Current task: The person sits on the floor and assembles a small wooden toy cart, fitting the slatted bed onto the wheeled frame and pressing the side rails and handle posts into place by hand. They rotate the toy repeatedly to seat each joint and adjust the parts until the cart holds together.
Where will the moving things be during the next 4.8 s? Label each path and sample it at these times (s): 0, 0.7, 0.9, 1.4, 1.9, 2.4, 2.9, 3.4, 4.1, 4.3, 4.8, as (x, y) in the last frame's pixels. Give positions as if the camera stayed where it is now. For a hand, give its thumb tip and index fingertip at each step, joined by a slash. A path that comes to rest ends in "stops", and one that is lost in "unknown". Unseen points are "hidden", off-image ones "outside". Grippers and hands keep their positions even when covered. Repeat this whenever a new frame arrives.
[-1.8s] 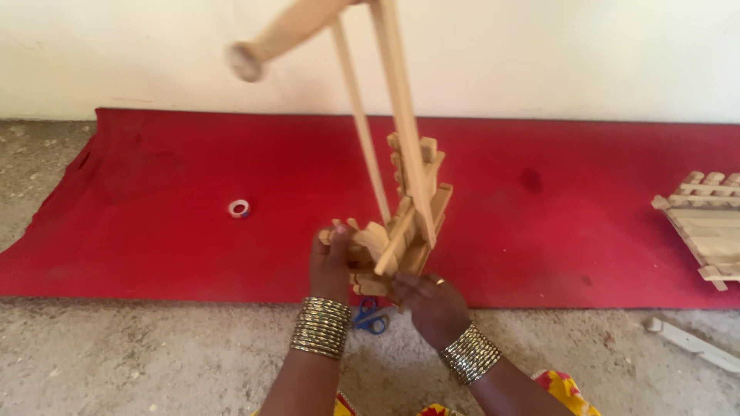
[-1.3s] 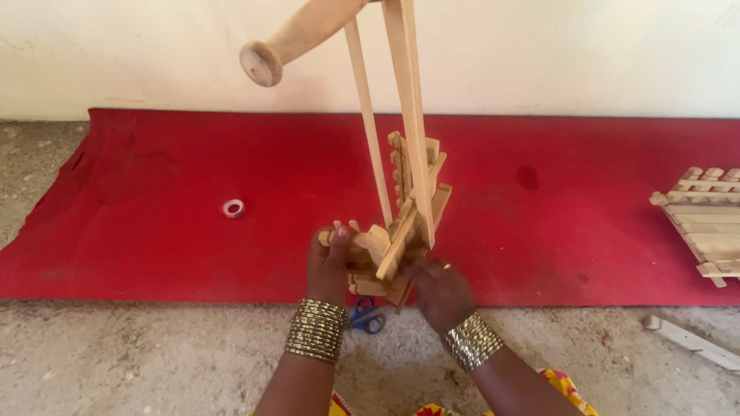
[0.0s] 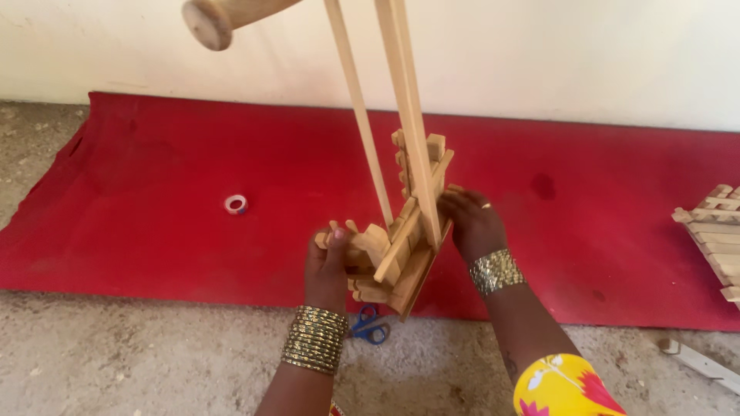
wooden toy cart: (402, 225) (409, 229) (406, 227) (407, 225) (415, 224) (411, 222) (425, 226) (419, 223) (428, 223) (424, 219) (420, 222)
left hand: (338, 232)/(348, 235) (347, 234)/(352, 240) (343, 231)/(351, 237) (345, 233)/(350, 240) (355, 227)/(360, 240) (345, 226)/(352, 233) (363, 225)/(367, 233) (354, 221)/(362, 232) (361, 224)/(366, 230) (360, 221)/(365, 231) (355, 222)/(361, 228)
right hand: (461, 215)/(443, 203) (461, 225)/(446, 211) (459, 234)/(446, 222) (453, 192)/(447, 184) (458, 216)/(452, 210) (477, 240)/(471, 234) (468, 248)/(460, 237) (441, 296)/(432, 290) (468, 246)/(461, 240) (448, 294)/(436, 288) (466, 219)/(463, 216)

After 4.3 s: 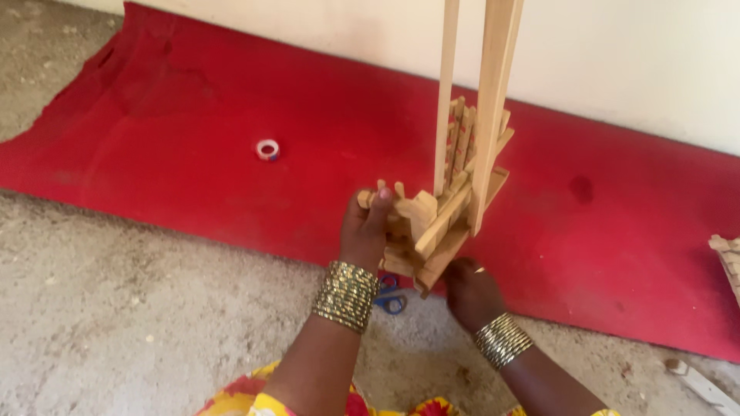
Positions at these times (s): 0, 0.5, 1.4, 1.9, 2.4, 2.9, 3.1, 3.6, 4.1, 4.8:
wooden toy cart: (446, 201) (441, 204) (428, 201) (424, 203) (422, 202) (420, 200) (415, 200) (418, 201) (425, 196) (471, 203)
left hand: (385, 192)/(387, 203) (379, 192)/(383, 199) (361, 192)/(369, 200) (357, 194)/(365, 202) (354, 193)/(363, 201) (350, 192)/(360, 202) (346, 190)/(356, 199) (350, 191)/(357, 203) (356, 187)/(363, 197) (422, 191)/(420, 201)
right hand: (454, 279)/(443, 272) (485, 209)/(483, 206) (474, 208)/(474, 201) (471, 208)/(468, 209) (474, 207)/(469, 209) (486, 208)/(482, 202) (458, 228)/(455, 219) (458, 225)/(461, 214) (454, 250)/(448, 236) (455, 285)/(454, 283)

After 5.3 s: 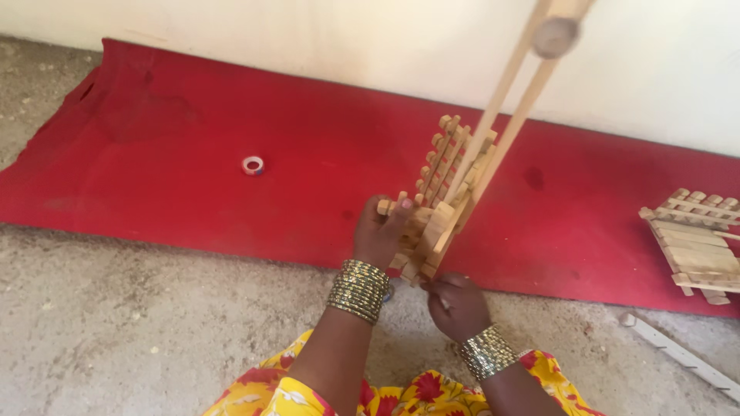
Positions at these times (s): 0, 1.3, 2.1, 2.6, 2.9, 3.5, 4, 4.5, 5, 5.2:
wooden toy cart: (445, 206) (386, 210) (391, 215) (384, 221) (391, 224) (390, 232) (391, 234) stops
left hand: (405, 200)/(399, 205) (431, 252)/(416, 237) (389, 226)/(392, 221) (367, 284)/(365, 267) (391, 251)/(387, 247) (400, 275)/(403, 265) (392, 262)/(391, 260) (391, 256)/(391, 251) (391, 261)/(390, 262) (391, 263)/(391, 267)
right hand: (432, 294)/(426, 288) (399, 252)/(404, 233) (410, 266)/(403, 261) (425, 275)/(423, 277) (411, 240)/(409, 240) (400, 221)/(398, 219) (382, 241)/(373, 234) (375, 239)/(365, 222) (362, 234)/(357, 210) (366, 254)/(349, 226)

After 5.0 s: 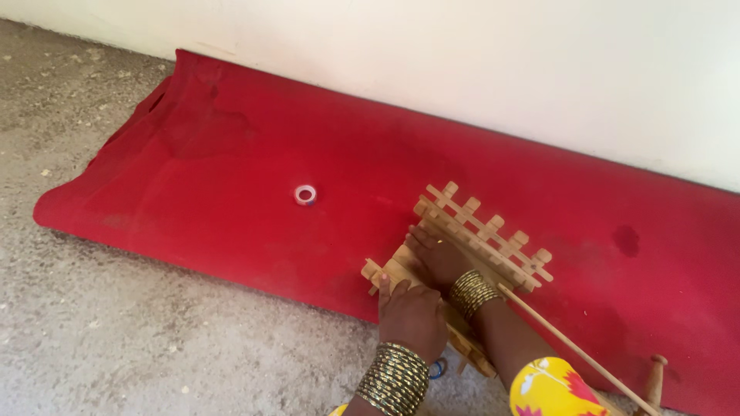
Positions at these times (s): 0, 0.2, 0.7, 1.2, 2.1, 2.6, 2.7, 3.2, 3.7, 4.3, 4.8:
left hand: (438, 304)/(437, 304) (438, 306)/(437, 309) (446, 305)/(445, 304) (443, 300)/(444, 295) (445, 301)/(443, 301) (446, 303)/(445, 300) (446, 303)/(446, 301) (440, 302)/(437, 302) (433, 311)/(431, 310) (447, 314)/(443, 316) (450, 313)/(447, 313)
right hand: (408, 263)/(405, 235) (410, 285)/(394, 252) (461, 295)/(467, 260) (433, 277)/(433, 239) (472, 276)/(464, 268) (469, 257)/(459, 253) (468, 260)/(460, 256) (462, 274)/(454, 269) (502, 255)/(497, 257) (513, 244)/(505, 238) (477, 264)/(479, 255)

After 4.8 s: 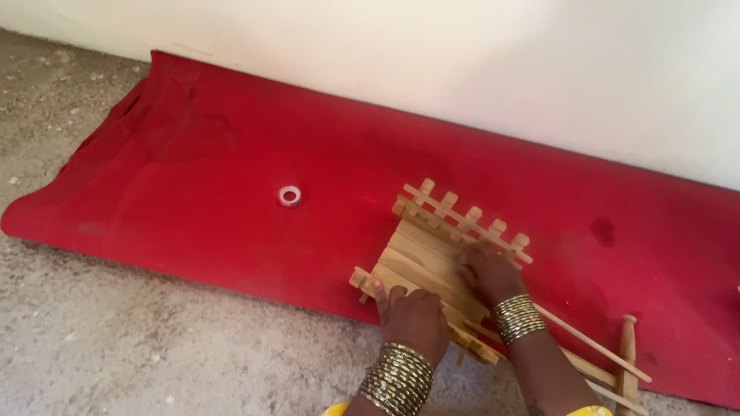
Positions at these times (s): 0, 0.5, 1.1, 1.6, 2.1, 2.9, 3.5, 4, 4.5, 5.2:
left hand: (439, 309)/(435, 309) (440, 310)/(437, 311) (441, 306)/(438, 310) (444, 308)/(441, 310) (460, 313)/(453, 319) (468, 310)/(461, 314) (472, 319)/(463, 317) (473, 325)/(470, 321) stops
right hand: (464, 260)/(465, 251) (491, 224)/(489, 229) (512, 246)/(509, 243) (523, 252)/(519, 247) (502, 231)/(499, 232) (474, 216)/(472, 210) (455, 211)/(448, 206) (463, 210)/(455, 208) (436, 191)/(431, 188) (434, 209)/(427, 202)

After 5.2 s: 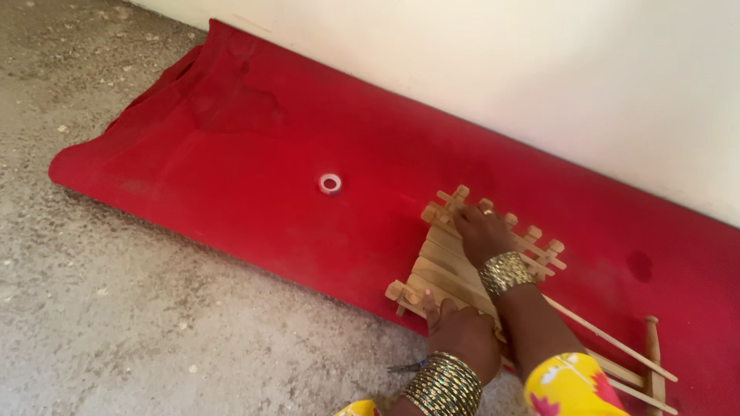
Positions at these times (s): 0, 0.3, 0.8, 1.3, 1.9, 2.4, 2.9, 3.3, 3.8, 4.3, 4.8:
left hand: (491, 338)/(485, 334) (495, 333)/(488, 332) (495, 337)/(485, 332) (489, 333)/(479, 332) (490, 335)/(478, 330) (483, 335)/(475, 329) (484, 326)/(472, 331) (481, 325)/(472, 327) (471, 325)/(466, 328) (479, 327)/(469, 321) (480, 293)/(471, 296)
right hand: (461, 218)/(455, 211) (489, 242)/(483, 237) (463, 219)/(456, 212) (437, 206)/(433, 193) (456, 214)/(456, 209) (489, 241)/(491, 237) (514, 254)/(512, 249) (504, 250)/(502, 245) (478, 266)/(472, 265) (479, 258)/(479, 262) (482, 264)/(484, 268)

